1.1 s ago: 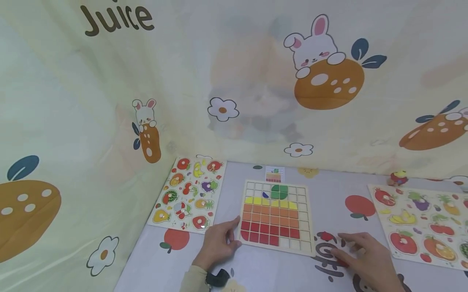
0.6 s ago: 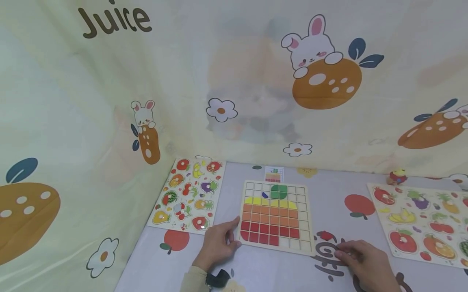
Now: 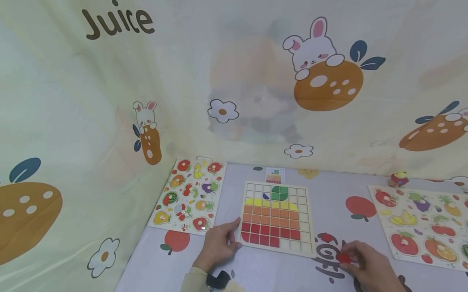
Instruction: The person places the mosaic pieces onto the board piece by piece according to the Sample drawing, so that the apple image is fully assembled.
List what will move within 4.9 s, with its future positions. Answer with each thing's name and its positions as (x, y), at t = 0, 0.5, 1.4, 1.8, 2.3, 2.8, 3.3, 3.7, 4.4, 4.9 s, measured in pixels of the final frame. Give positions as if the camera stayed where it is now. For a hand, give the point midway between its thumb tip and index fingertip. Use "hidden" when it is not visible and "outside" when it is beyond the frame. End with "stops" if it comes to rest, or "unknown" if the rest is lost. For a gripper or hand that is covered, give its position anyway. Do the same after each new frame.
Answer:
red square mosaic tile: (344, 258) (343, 251) (312, 241) (301, 239) (289, 244) (287, 243) stops
right hand: (342, 255) (340, 244) (315, 238) (305, 236) (294, 241) (295, 239) (297, 238) (294, 239) (303, 234) (329, 236)

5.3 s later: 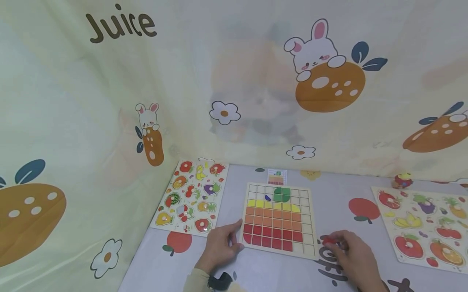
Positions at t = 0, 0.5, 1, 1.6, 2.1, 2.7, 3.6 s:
red rounded-corner mosaic tile: (330, 240) (328, 240) (317, 240) (303, 248) (302, 246) (299, 246) (297, 247)
right hand: (332, 239) (331, 234) (321, 235) (307, 242) stops

